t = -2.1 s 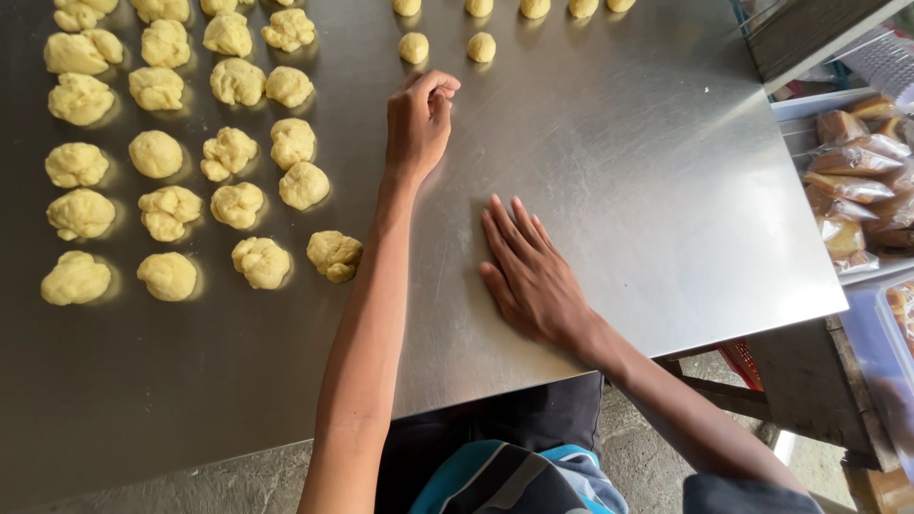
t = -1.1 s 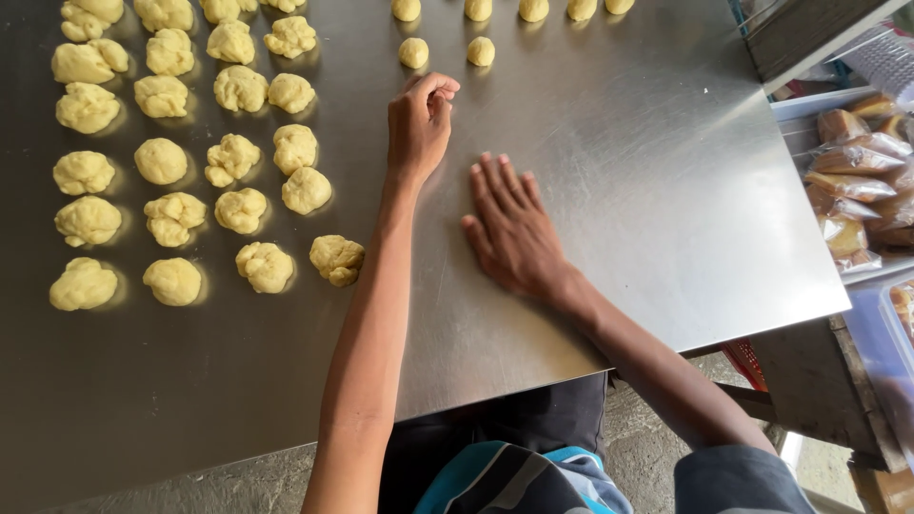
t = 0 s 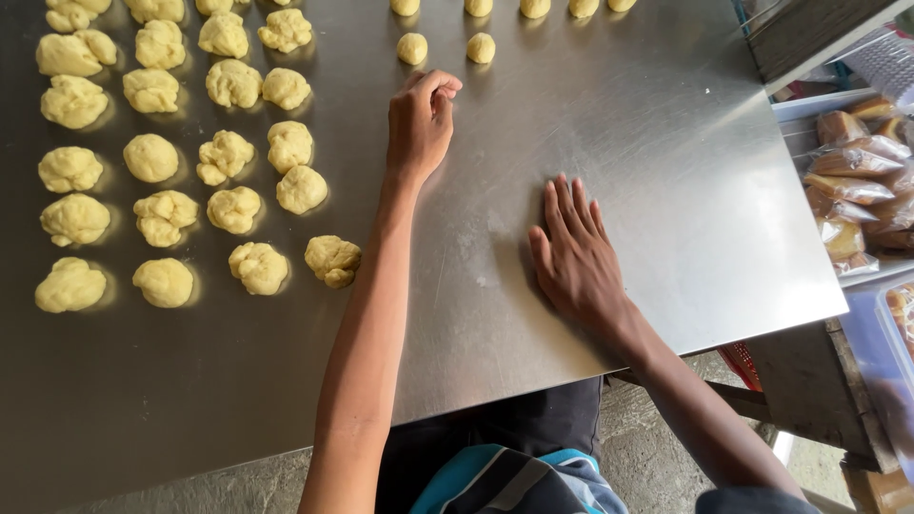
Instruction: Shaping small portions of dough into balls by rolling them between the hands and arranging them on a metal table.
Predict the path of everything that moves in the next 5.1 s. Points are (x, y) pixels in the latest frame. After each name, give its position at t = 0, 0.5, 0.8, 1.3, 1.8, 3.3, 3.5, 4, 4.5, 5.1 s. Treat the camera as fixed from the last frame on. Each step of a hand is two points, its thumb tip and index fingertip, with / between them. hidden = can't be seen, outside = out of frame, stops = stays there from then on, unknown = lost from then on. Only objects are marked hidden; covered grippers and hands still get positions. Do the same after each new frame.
right hand: (536, 232)/(549, 186) (486, 301)/(490, 241) (493, 216)/(505, 167) (515, 248)/(527, 199) (482, 302)/(485, 241) (475, 224)/(493, 170) (449, 253)/(454, 198) (470, 209)/(479, 160) (516, 228)/(521, 179) (520, 267)/(522, 215)

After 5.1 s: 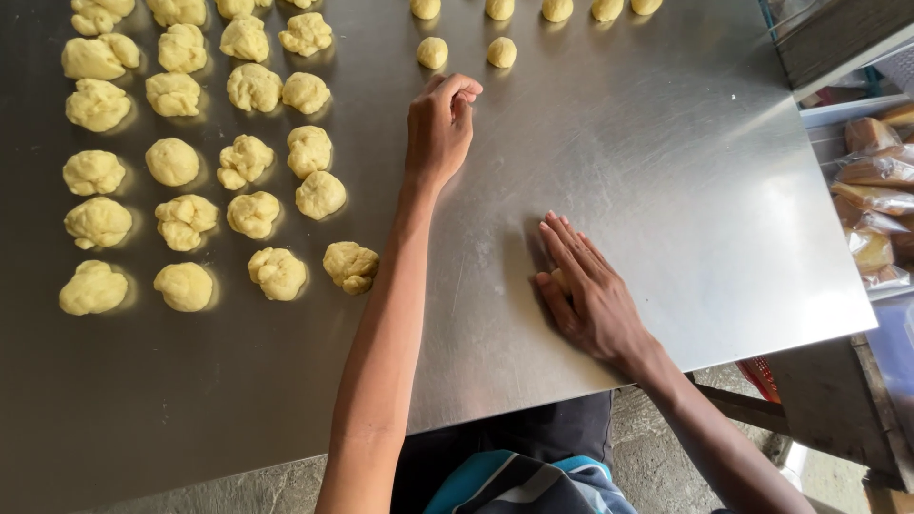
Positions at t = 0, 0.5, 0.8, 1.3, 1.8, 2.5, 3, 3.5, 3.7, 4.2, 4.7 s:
small smooth yellow dough ball: (561, 281) (563, 285) (561, 284) (569, 130) (564, 49) stops
small yellow dough piece: hidden hidden hidden hidden outside outside outside outside outside outside (491, 100)
left hand: (453, 103)/(479, 95) (453, 106)/(479, 97) (462, 104)/(479, 100) (463, 101)/(481, 97) (459, 98)/(483, 90) (457, 83)/(469, 50) (453, 89)/(467, 62) (399, 77)/(407, 50) outside outside (510, 103)/(489, 87)
right hand: (541, 279)/(543, 225) (555, 312)/(562, 265) (557, 303)/(548, 274) (562, 144)/(567, 113) (587, 64)/(582, 23) (567, 72)/(570, 20) (567, 75)/(564, 35) (571, 74)/(566, 38) (570, 76)/(567, 36) (572, 74)/(567, 35) (584, 75)/(576, 44)

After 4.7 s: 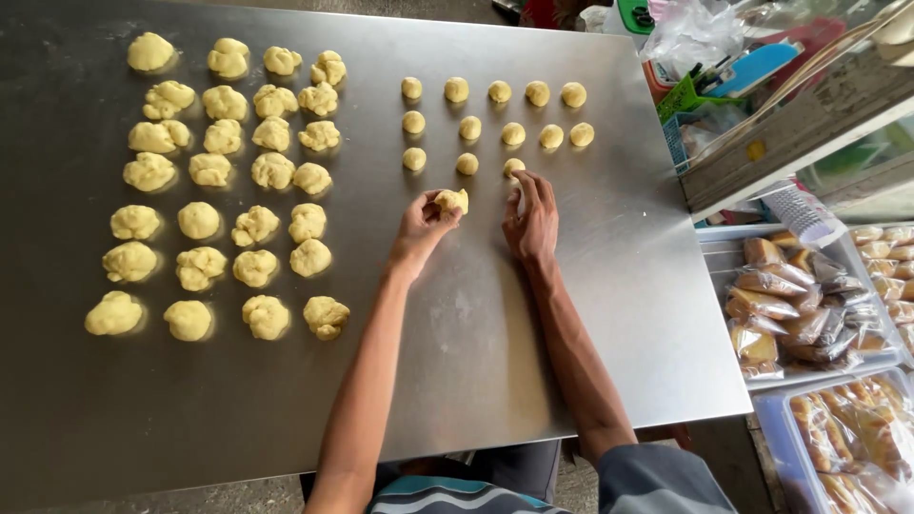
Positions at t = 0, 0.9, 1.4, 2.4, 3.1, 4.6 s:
right hand: (518, 193)/(512, 173) (475, 198)/(462, 199) (465, 226)/(453, 196) (458, 212)/(465, 197) (472, 210)/(468, 199) (460, 217)/(461, 205)

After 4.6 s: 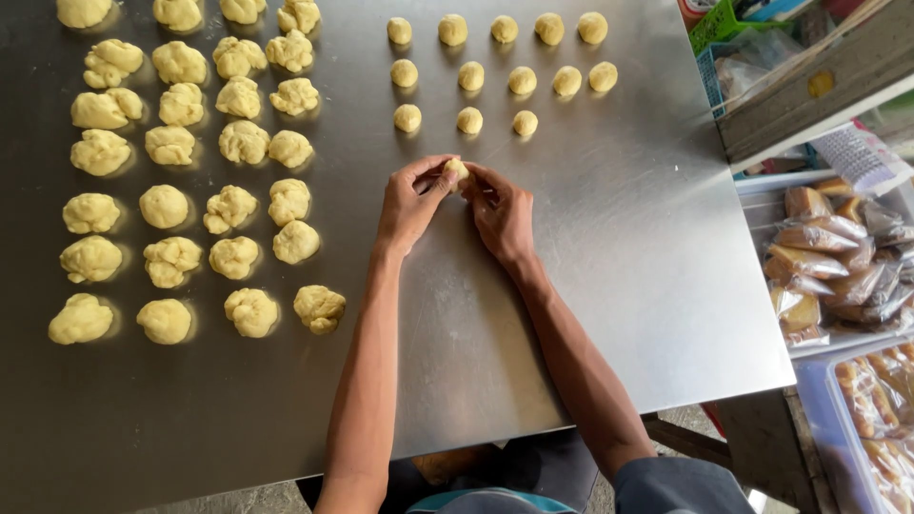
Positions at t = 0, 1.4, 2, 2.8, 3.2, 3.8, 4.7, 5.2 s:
small yellow dough piece: (456, 170) (458, 190) (466, 190) (462, 188) (454, 190) (458, 196) (469, 211) hidden
left hand: (459, 170)/(459, 158) (447, 182)/(453, 174) (456, 189)/(460, 179) (460, 192)/(459, 169) (449, 185)/(446, 172) (451, 188)/(449, 173) (472, 219)/(464, 173) (447, 194)/(445, 169)
right hand: (464, 180)/(464, 166) (468, 206)/(462, 173) (458, 198)/(470, 172) (465, 191)/(469, 182) (449, 207)/(457, 183) (464, 197)/(458, 182) (466, 201)/(453, 178) (470, 276)/(457, 259)

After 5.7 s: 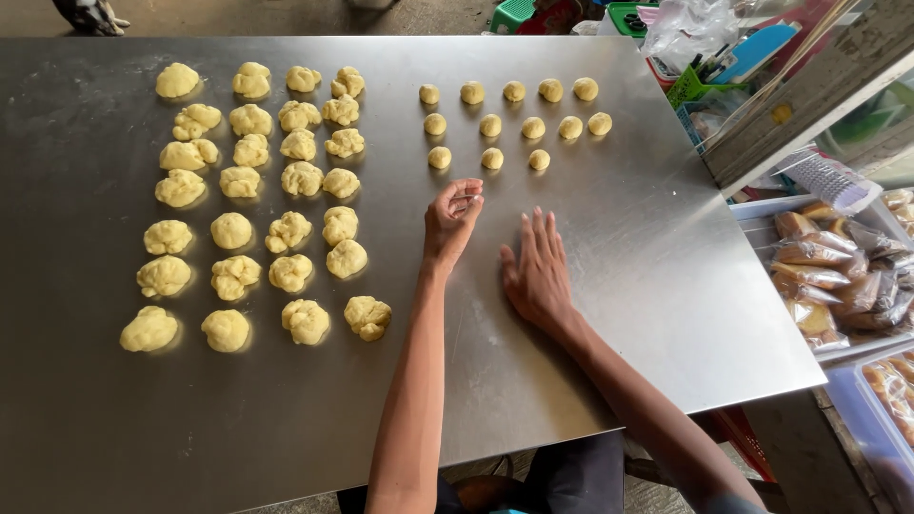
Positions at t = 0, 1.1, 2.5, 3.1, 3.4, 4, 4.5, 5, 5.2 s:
right hand: (503, 251)/(522, 221) (472, 257)/(480, 220) (541, 293)/(533, 261) (492, 360)/(478, 324) (550, 303)/(551, 271) (467, 327)/(453, 294) (512, 244)/(533, 214) (493, 356)/(483, 317) (536, 298)/(538, 265)

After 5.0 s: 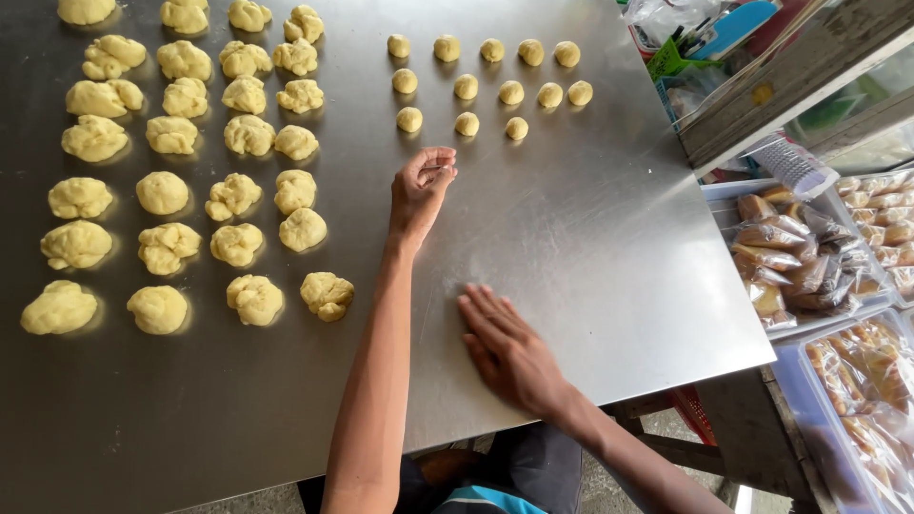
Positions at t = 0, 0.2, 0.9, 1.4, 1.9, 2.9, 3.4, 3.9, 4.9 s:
right hand: (465, 339)/(457, 298) (512, 278)/(515, 244) (485, 325)/(477, 294) (425, 238)/(423, 210) (517, 278)/(510, 251) (468, 222)/(485, 192) (481, 330)/(470, 289) (421, 250)/(417, 210) (470, 318)/(455, 288)

